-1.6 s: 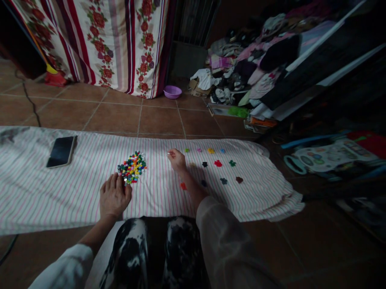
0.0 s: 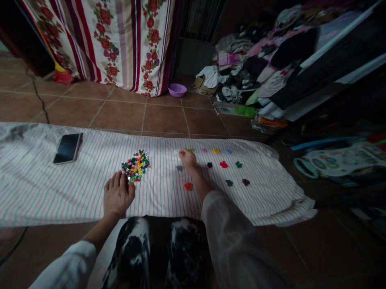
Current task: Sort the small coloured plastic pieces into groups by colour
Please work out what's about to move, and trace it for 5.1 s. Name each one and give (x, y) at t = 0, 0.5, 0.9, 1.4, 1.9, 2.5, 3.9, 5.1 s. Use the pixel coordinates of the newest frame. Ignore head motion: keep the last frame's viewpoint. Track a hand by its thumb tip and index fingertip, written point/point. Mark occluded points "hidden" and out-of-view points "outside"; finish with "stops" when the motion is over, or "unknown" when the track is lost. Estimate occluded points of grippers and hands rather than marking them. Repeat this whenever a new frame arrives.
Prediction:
small dark grey plastic piece: hidden hidden hidden hidden hidden hidden (152, 158) (184, 179)
right hand: (180, 154)/(178, 154) (175, 153)/(172, 152) (156, 155)/(150, 151) (138, 165)/(132, 158) (135, 176)/(131, 168) (144, 159)/(138, 153) (154, 160)/(152, 157) (185, 181)/(184, 177)

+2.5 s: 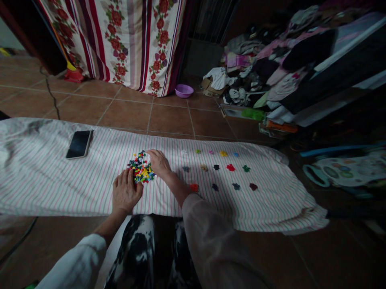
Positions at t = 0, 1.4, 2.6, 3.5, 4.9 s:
small dark grey plastic piece: hidden (159, 158) (191, 180) (199, 180) (237, 190)
right hand: (152, 158)/(145, 152) (161, 160)/(159, 157) (192, 182)/(191, 178) (200, 183)/(198, 179) (241, 194)/(239, 189)

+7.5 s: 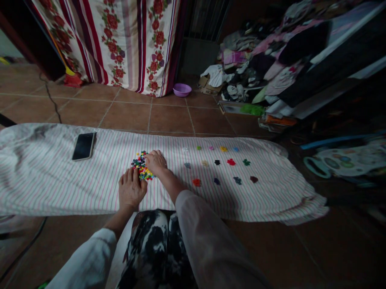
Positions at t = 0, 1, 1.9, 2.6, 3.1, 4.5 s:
small dark blue plastic piece: hidden hidden hidden (168, 166) (213, 179) (219, 182)
right hand: (147, 158)/(143, 159) (144, 158)/(142, 160) (144, 159)/(142, 158) (169, 168)/(166, 167) (214, 180)/(211, 177) (223, 186)/(219, 180)

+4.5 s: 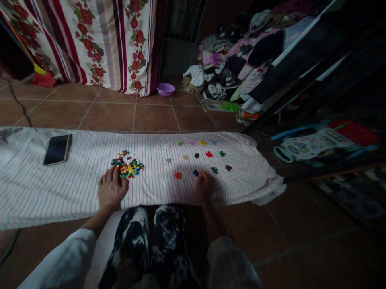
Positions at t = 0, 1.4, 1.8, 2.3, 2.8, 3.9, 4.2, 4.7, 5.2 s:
small orange plastic piece: hidden hidden hidden (124, 163) (125, 164) (152, 161) (159, 159) (173, 155) (189, 158)
right hand: (201, 176)/(198, 171) (135, 174)/(127, 170) (126, 165)/(124, 166) (126, 164)/(124, 165) (126, 166)/(124, 164) (152, 163)/(151, 162) (160, 160)/(159, 160) (174, 155)/(173, 154) (191, 159)/(189, 157)

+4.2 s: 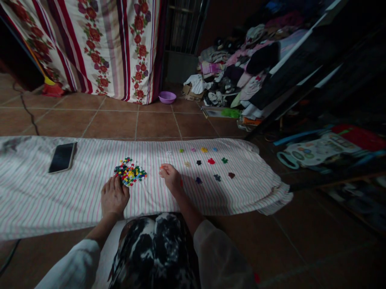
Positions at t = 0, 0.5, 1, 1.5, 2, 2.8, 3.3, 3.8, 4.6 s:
small orange plastic piece: (161, 167) (175, 163) (191, 166) (182, 183) (180, 181) (179, 182) (179, 181) hidden hidden
right hand: (162, 168)/(161, 167) (176, 163)/(175, 162) (193, 167)/(190, 164) (184, 183)/(181, 181) (182, 182)/(178, 179) (177, 184)/(178, 181) (177, 184)/(178, 181) (177, 184)/(177, 180) (142, 178)/(138, 174)

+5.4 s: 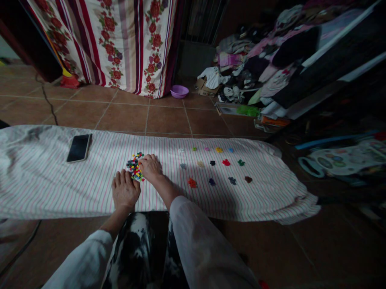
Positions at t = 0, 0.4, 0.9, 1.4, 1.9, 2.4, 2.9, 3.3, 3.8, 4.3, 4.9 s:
small orange plastic piece: hidden (140, 164) (143, 169) (166, 172) (194, 177) (194, 180) (193, 181) (191, 180) (191, 181) hidden hidden
right hand: (140, 164)/(139, 165) (139, 164)/(139, 164) (140, 168)/(140, 169) (167, 175)/(163, 174) (196, 177)/(192, 175) (197, 180)/(192, 178) (196, 182)/(191, 179) (193, 181)/(191, 178) (190, 182)/(189, 180) (194, 181)/(192, 177) (159, 177)/(157, 171)

